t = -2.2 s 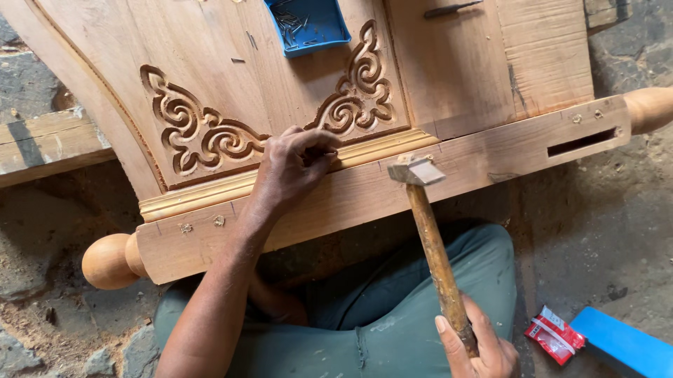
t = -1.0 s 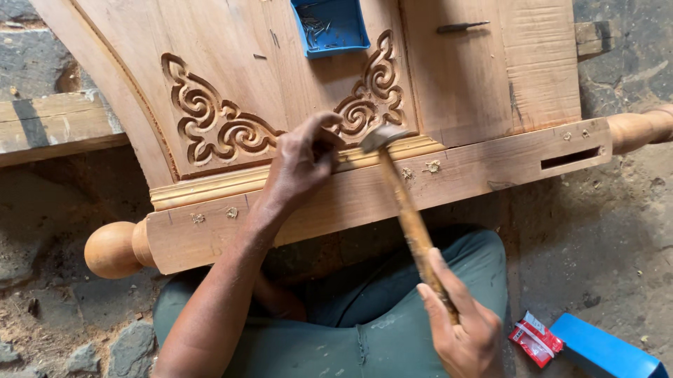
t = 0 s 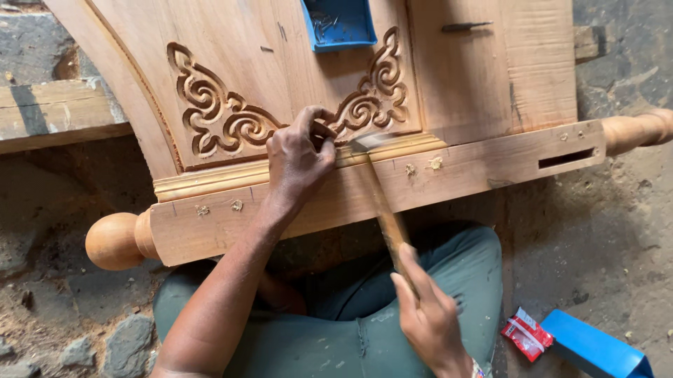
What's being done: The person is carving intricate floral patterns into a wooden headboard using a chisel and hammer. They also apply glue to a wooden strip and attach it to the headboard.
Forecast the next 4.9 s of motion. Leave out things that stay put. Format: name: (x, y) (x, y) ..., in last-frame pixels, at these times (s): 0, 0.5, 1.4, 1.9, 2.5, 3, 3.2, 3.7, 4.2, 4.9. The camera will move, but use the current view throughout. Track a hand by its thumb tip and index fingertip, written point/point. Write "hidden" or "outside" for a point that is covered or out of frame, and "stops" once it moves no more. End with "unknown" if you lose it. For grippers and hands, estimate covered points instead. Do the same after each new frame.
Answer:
wooden-handled hammer: (386, 215) (391, 213) (395, 214) (438, 229) (428, 235) (442, 246) (455, 235) (513, 189) (523, 186) (507, 185)
dark metal nail punch: (465, 26) (465, 26) (465, 26) (465, 26) (486, 19) (436, 118) (433, 113) (433, 117) (433, 117) (425, 118)
left hand: (321, 132)/(327, 115) (320, 134)/(325, 117) (319, 134)/(325, 117) (348, 117)/(347, 105) (472, 26)/(465, 22) (436, 125)/(445, 112) (430, 121)/(438, 111) (423, 123)/(439, 109) (421, 120)/(439, 108) (416, 122)/(433, 110)
right hand: (401, 287)/(410, 257) (398, 282)/(412, 253) (394, 278)/(409, 250) (431, 298)/(454, 267) (434, 288)/(430, 271) (446, 295)/(431, 279) (454, 294)/(455, 274) (524, 276)/(551, 238) (534, 271)/(561, 230) (535, 269)/(548, 221)

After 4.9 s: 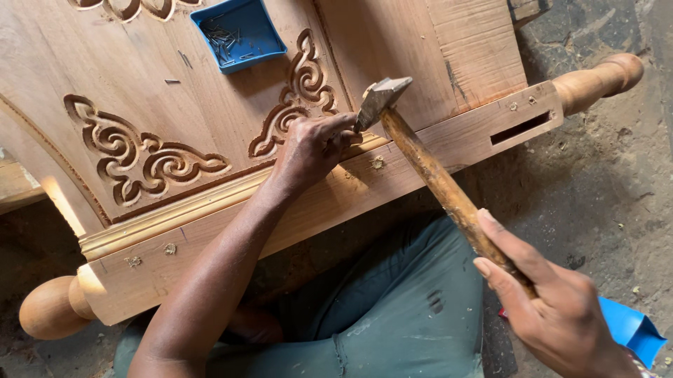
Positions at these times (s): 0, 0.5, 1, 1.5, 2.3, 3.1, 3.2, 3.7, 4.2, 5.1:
wooden-handled hammer: (442, 187) (467, 188) (488, 170) (485, 176) (435, 231) (375, 208) (419, 197) (404, 202) (511, 176) (377, 246)
dark metal nail punch: (354, 128) (352, 120) (357, 124) (361, 127) (256, 155) (284, 156) (285, 156) (286, 154) (284, 155) (153, 192)
left hand: (347, 134)/(359, 119) (351, 126)/(357, 118) (347, 130)/(359, 116) (352, 135)/(362, 119) (258, 158)/(268, 144) (265, 172)/(280, 146) (265, 171)/(281, 147) (268, 167)/(282, 145) (267, 172)/(280, 147) (159, 198)/(153, 182)
right hand: (485, 274)/(488, 220) (500, 274)/(512, 224) (517, 279)/(542, 234) (501, 267)/(524, 220) (441, 299)/(450, 279) (423, 305)/(423, 260) (447, 288)/(467, 243) (438, 300)/(447, 261) (432, 304)/(437, 258) (396, 310)/(406, 280)

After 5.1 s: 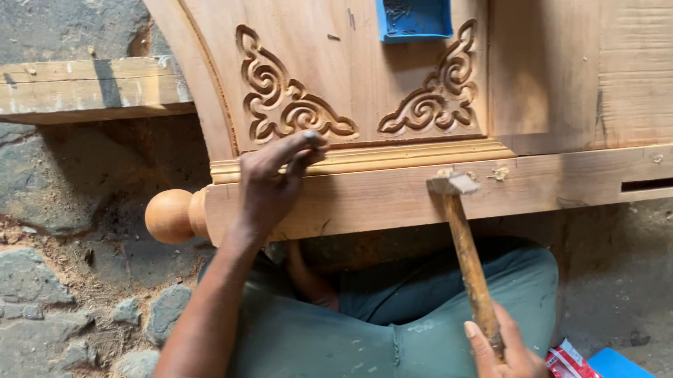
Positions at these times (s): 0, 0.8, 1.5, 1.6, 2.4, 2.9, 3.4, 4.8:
wooden-handled hammer: (468, 257) (418, 220) (432, 214) (455, 209) (463, 214) (423, 242) (364, 204) (353, 188)
dark metal nail punch: (309, 142) (334, 145) (342, 143) (334, 141) (329, 137) (216, 151) (235, 143) (227, 138)
left hand: (311, 149)/(317, 133) (316, 163)/(335, 134) (325, 156)/(343, 135) (322, 156)/(338, 132) (323, 148)/(328, 127) (211, 158)/(215, 140) (232, 154)/(227, 133) (232, 151)/(219, 129)
right hand: (472, 326)/(493, 300) (455, 315)/(464, 273) (474, 314)/(483, 276) (486, 311)/(504, 271) (485, 315)/(507, 271) (445, 312)/(459, 281) (410, 293)/(417, 252) (404, 271)/(401, 224)

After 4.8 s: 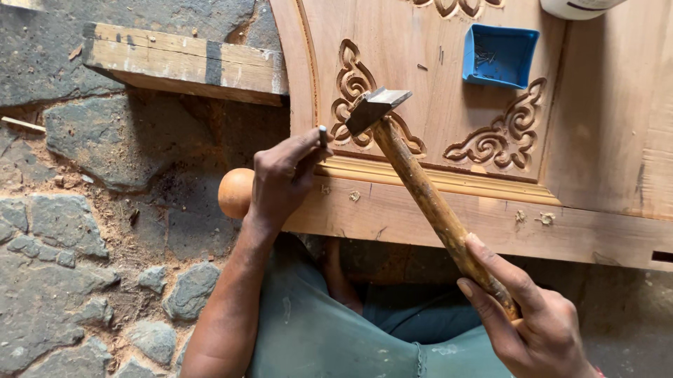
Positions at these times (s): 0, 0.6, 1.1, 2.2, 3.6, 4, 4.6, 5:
wooden-handled hammer: (433, 205) (438, 184) (457, 179) (439, 274) (363, 263) (344, 248) (316, 224) (584, 309)
dark metal nail punch: (323, 139) (329, 139) (320, 133) (245, 114) hidden hidden hidden (257, 125)
left hand: (322, 150)/(321, 129) (325, 151)/(325, 130) (318, 146)/(319, 123) (252, 117)/(259, 109) unknown
right hand: (468, 288)/(480, 244) (493, 278)/(498, 220) (505, 283)/(518, 222) (446, 320)/(459, 294) (394, 318)/(400, 287) (383, 294)/(389, 278) (389, 283)/(394, 270) (516, 325)/(522, 307)

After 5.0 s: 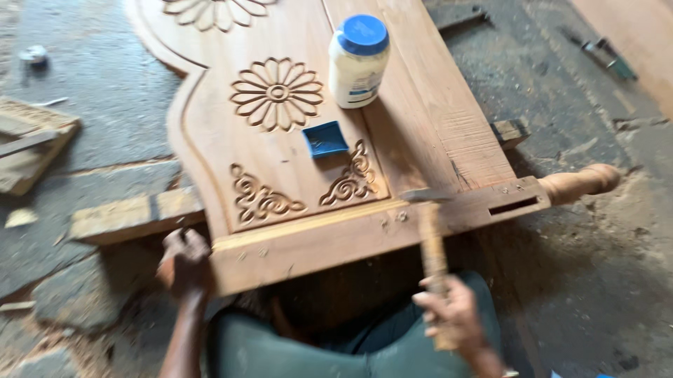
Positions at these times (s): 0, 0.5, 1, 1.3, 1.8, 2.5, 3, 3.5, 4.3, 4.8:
wooden-handled hammer: (433, 257) (483, 203) (471, 202) stops
dark metal nail punch: (183, 231) (189, 229) (187, 229) (187, 230) (188, 230) (189, 229) (188, 228) (192, 229) (302, 193) (307, 208)
left hand: (185, 236)/(179, 236) (193, 228)/(187, 230) (190, 229)/(184, 230) (193, 230)/(186, 231) (190, 231)/(186, 231) (193, 230)/(187, 230) (191, 228)/(187, 229) (194, 229)/(190, 221) unknown
right hand: (418, 297)/(422, 284) (487, 226)/(484, 227) (283, 156)/(282, 141) (286, 146)/(283, 138) (295, 137)/(293, 127) (292, 151)/(278, 132) (294, 144)/(293, 138) (314, 148)/(317, 139) (292, 187)/(288, 202) (297, 203)/(300, 217)

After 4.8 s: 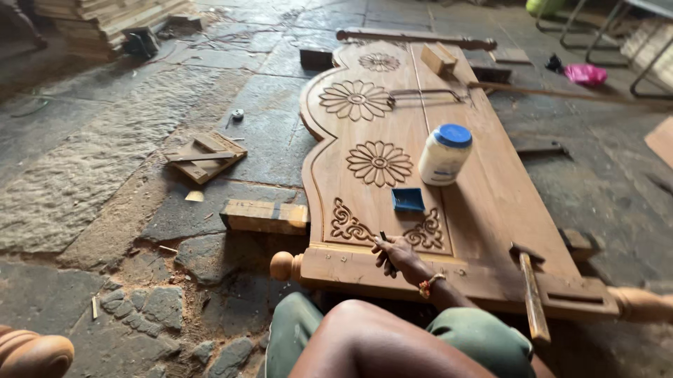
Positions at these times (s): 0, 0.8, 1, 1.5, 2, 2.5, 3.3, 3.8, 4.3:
wooden-handled hammer: (531, 289) (531, 289) (531, 289) (560, 267) (543, 262) (452, 177) (446, 111) (453, 78) (435, 60)
small blue box of nails: (408, 200) (408, 200) (405, 203) (396, 186) (373, 117) (310, 76) (313, 27) outside outside
white glue jar with blue lid: (445, 154) (445, 154) (445, 154) (445, 154) (445, 154) (445, 155) (451, 98) (447, 73) (432, 63)
right hand: (378, 239)/(376, 252) (503, 292)/(535, 291) (527, 287)/(559, 277) (538, 270)/(542, 261) (532, 263)/(546, 259) (469, 147)/(468, 167) (473, 84)/(464, 109) (465, 64)/(461, 79) (445, 55)/(447, 66)

